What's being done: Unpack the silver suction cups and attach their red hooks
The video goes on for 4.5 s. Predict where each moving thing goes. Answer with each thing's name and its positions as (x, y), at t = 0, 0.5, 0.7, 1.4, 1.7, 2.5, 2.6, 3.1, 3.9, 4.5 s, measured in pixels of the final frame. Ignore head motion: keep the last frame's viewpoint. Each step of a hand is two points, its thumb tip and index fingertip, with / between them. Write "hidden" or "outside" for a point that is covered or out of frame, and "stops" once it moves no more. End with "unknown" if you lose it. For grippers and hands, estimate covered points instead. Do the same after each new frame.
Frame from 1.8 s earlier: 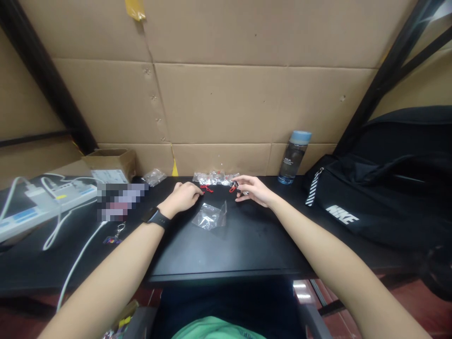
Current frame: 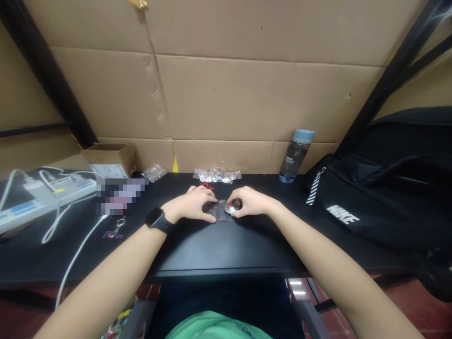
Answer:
silver suction cup with red hook: (232, 207) (226, 207) (224, 206) (222, 203) (222, 202) (222, 203) (221, 203) (222, 204) (218, 209) (217, 211)
small clear plastic bag: (220, 211) (218, 212) (218, 211) (217, 206) (217, 206) (215, 207) (215, 206) (216, 207) (207, 216) (206, 218)
left hand: (215, 222)/(218, 204) (215, 222)/(217, 204) (214, 222)/(217, 204) (215, 216)/(220, 196) (215, 216)/(221, 197) (213, 217)/(221, 197) (213, 217)/(221, 197) (215, 214)/(220, 201) (216, 206)/(220, 204) (216, 210)/(217, 207)
right hand: (235, 214)/(227, 207) (227, 214)/(222, 206) (225, 212)/(223, 203) (224, 208)/(225, 200) (223, 209)/(224, 200) (222, 211)/(226, 200) (222, 211)/(226, 199) (223, 212)/(226, 201) (223, 216)/(223, 203) (224, 216)/(222, 204)

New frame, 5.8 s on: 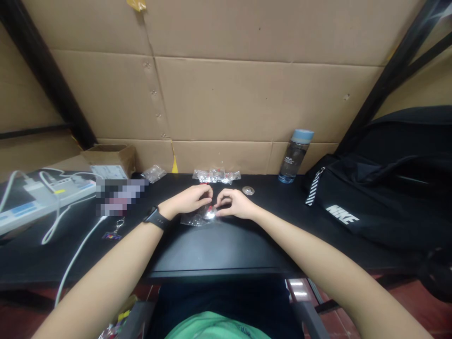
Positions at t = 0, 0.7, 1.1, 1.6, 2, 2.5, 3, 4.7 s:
silver suction cup with red hook: (210, 214) (216, 203) (217, 199) (217, 199) (216, 199) (213, 201) (212, 201) (208, 197)
small clear plastic bag: (199, 218) (213, 204) (215, 201) (215, 200) (214, 201) stops
left hand: (213, 200)/(210, 201) (211, 217)/(217, 197) (213, 210)/(218, 194) (213, 210)/(218, 196) (213, 210)/(218, 196) (213, 209)/(218, 194) (213, 209)/(216, 194) (204, 200)/(205, 189)
right hand: (217, 217)/(219, 206) (225, 204)/(214, 203) (226, 201)/(218, 199) (227, 202)/(217, 200) (229, 202)/(216, 198) (229, 204)/(213, 197) (230, 205)/(213, 204) (234, 207)/(215, 202)

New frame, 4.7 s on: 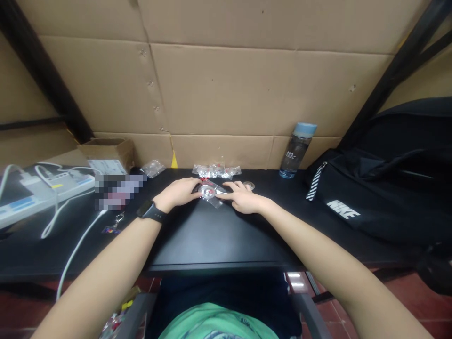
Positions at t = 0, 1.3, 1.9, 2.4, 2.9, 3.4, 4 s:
silver suction cup with red hook: (208, 192) (217, 199) stops
small clear plastic bag: (211, 195) (217, 202) (217, 201) stops
left hand: (204, 195)/(205, 184) (205, 200)/(208, 193) stops
right hand: (234, 202)/(215, 197) (222, 207)/(221, 194) (223, 201)/(222, 192) (224, 195)/(223, 190) (220, 197)/(222, 189) stops

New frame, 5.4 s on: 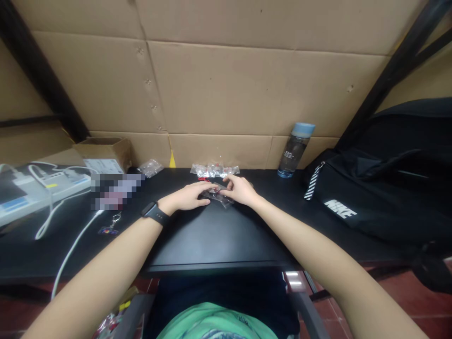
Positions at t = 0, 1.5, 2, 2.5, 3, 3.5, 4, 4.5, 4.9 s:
silver suction cup with red hook: (214, 193) (216, 201) (218, 201) (216, 201) (216, 205) (218, 207) (218, 208) (220, 211) (222, 209)
small clear plastic bag: (219, 197) (226, 200) (226, 201) (224, 197) (219, 196) (219, 197) (219, 206) stops
left hand: (209, 201)/(218, 187) (220, 204)/(224, 202) (219, 206)/(223, 202) (218, 209)/(221, 199) (215, 201)/(218, 177) (215, 201)/(218, 182) (215, 203)/(219, 201) (212, 211)/(218, 213) (223, 215)/(220, 212)
right hand: (222, 193)/(223, 184) (238, 194)/(230, 187) (238, 200)/(230, 188) (231, 200)/(229, 183) (229, 196)/(223, 178) (229, 200)/(222, 183) (231, 200)/(224, 201) (233, 206)/(228, 212) (229, 215)/(229, 209)

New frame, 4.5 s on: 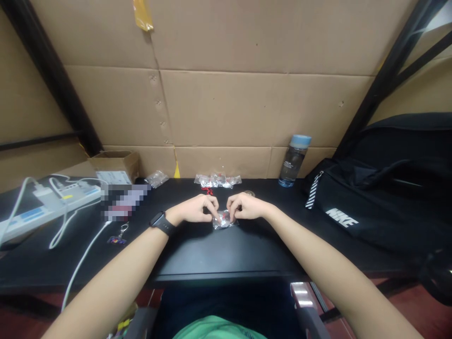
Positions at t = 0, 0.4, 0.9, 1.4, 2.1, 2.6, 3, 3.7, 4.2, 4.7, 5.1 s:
silver suction cup with red hook: (223, 220) (225, 219) (224, 218) (215, 220) (182, 184) (184, 187) hidden hidden hidden hidden (179, 184)
small clear plastic bag: (223, 219) (224, 218) (224, 217) (215, 220) (183, 184) (184, 187) (186, 186) (186, 185) (186, 185) (182, 184) (179, 184)
left hand: (216, 220)/(221, 222) (227, 225)/(223, 222) (225, 229)/(227, 214) (211, 231)/(220, 219) (187, 188)/(180, 186) (187, 196)/(186, 185) (189, 194)/(190, 188) (190, 192)/(191, 188) (191, 194)/(189, 191) unknown
right hand: (236, 215)/(231, 222) (232, 224)/(232, 219) (232, 226)/(232, 217) (233, 210)/(232, 208) (235, 204)/(232, 198) (238, 202)/(233, 195) (239, 202)/(235, 196) (242, 196)/(240, 190) (243, 197)/(240, 190) (243, 200)/(240, 194) (244, 201)/(241, 195)

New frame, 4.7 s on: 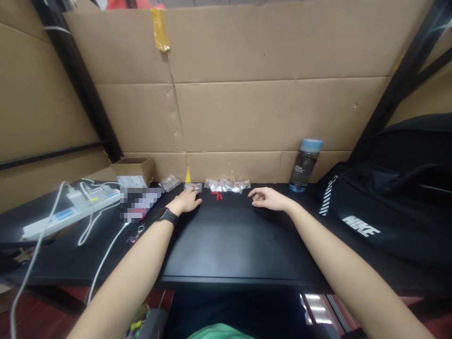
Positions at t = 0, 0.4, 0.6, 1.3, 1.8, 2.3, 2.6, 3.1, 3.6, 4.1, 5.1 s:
small clear plastic bag: (169, 184) (169, 184) (169, 184) (169, 184) (169, 184) (169, 184) (169, 184) (169, 184) (171, 182) (173, 184) (196, 182)

